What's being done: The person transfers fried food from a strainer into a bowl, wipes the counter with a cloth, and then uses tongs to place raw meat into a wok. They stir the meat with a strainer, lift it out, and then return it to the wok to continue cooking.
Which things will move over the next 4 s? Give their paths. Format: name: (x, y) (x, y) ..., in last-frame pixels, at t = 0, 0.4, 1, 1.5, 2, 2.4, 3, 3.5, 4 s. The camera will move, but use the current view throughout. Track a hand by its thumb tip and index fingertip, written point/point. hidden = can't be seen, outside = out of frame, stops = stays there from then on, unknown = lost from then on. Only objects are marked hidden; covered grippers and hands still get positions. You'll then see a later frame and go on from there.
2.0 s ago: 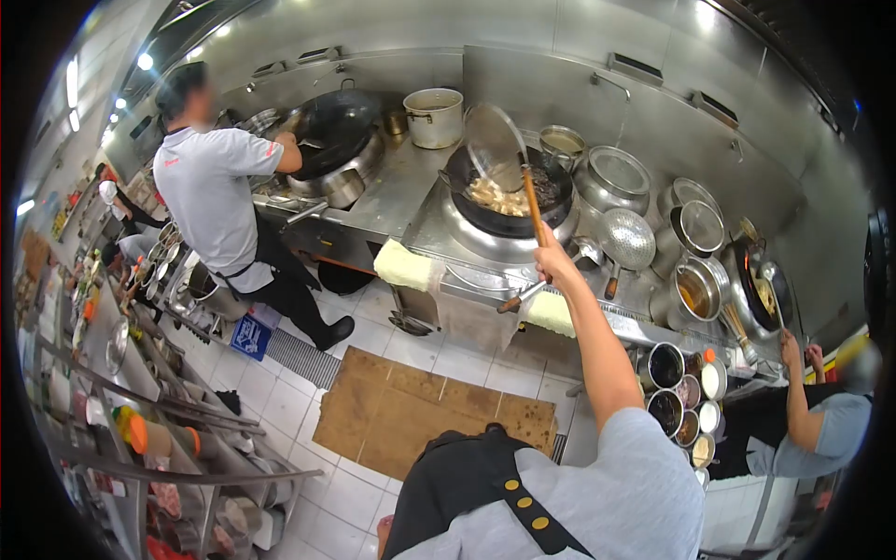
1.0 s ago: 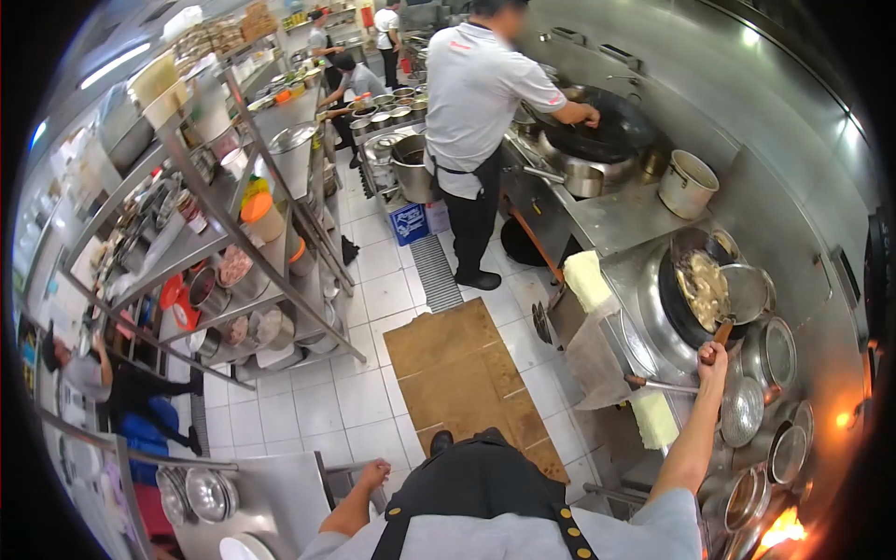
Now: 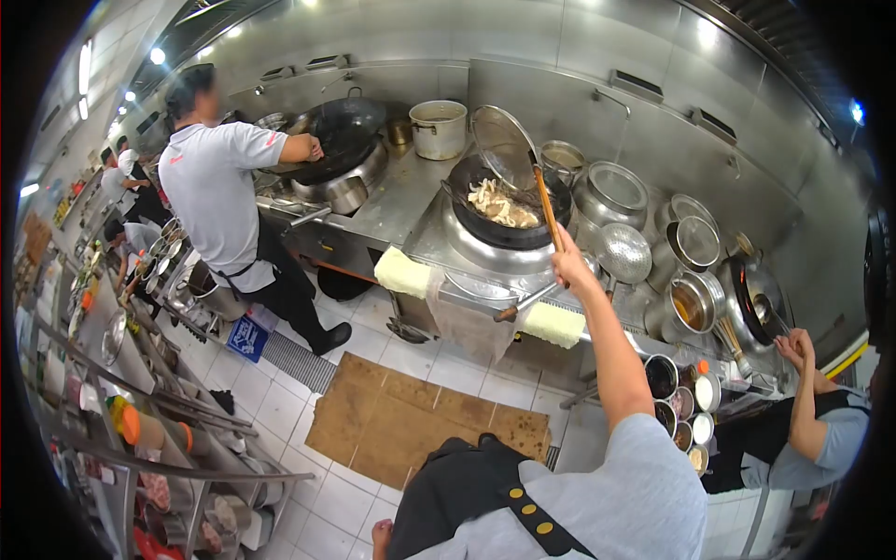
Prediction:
wire mesh strainer with wooden handle: (507, 150) (514, 154) (503, 169) (527, 179) (523, 188) (521, 192) (624, 184) (580, 153) (559, 158)
right hand: (552, 256)/(556, 221) (544, 250)/(548, 220) (538, 245)/(538, 219) (568, 246)/(565, 225) (564, 238)/(559, 239) (552, 239)/(549, 240) (609, 253)/(622, 233) (584, 238)/(596, 213) (561, 241)/(571, 213)

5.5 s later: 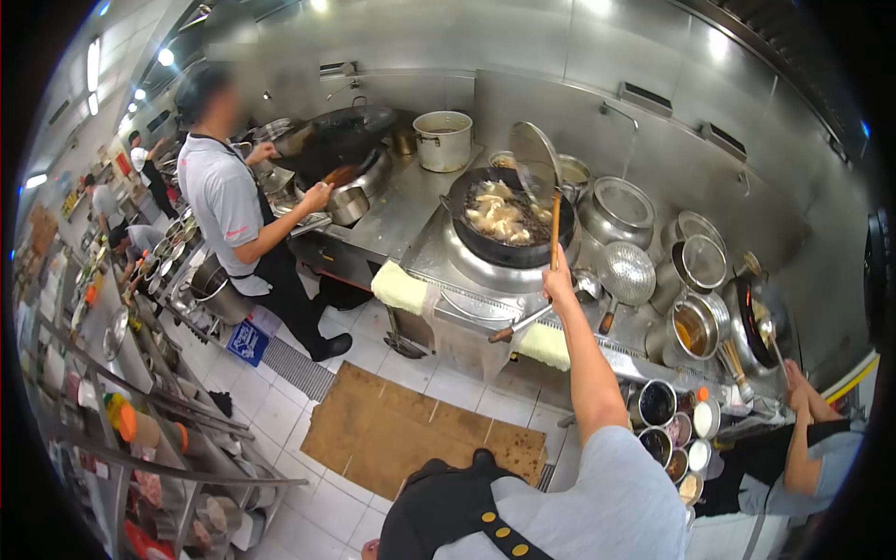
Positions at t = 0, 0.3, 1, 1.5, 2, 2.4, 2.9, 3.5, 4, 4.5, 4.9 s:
wire mesh strainer with wooden handle: (538, 165) (553, 185) (504, 171) (513, 182) (557, 174) (529, 196) (494, 177) (550, 179) (526, 199) (511, 167) (561, 187)
right hand: (545, 270)/(559, 240) (544, 263)/(553, 242) (560, 274)/(562, 237) (545, 283)/(549, 247) (549, 268)/(566, 239) (541, 252)/(544, 241) (559, 281)/(557, 242) (558, 278)/(571, 247) (544, 265)/(543, 252) (549, 279)/(557, 243) (549, 260)/(566, 238)

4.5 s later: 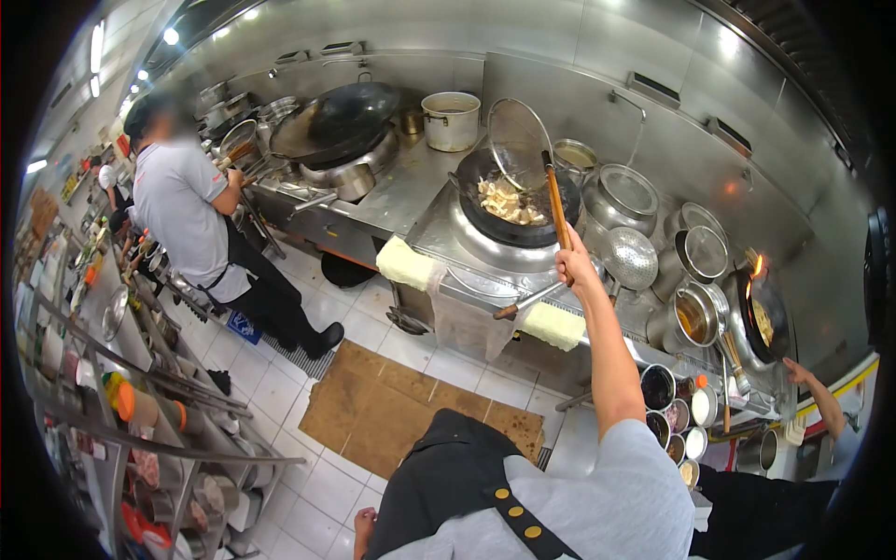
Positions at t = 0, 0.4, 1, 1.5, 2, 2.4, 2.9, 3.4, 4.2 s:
wire mesh strainer with wooden handle: (521, 147) (569, 170) (534, 151) (631, 177) (590, 152) (542, 156) (514, 196) stops
right hand: (558, 255)/(566, 221) (557, 238)/(573, 218) (564, 235)/(569, 210) (609, 255)/(630, 238) (607, 255)/(619, 228) (564, 236)/(574, 211) (496, 266)/(510, 242) (492, 420)/(486, 416) (520, 302)/(510, 304)

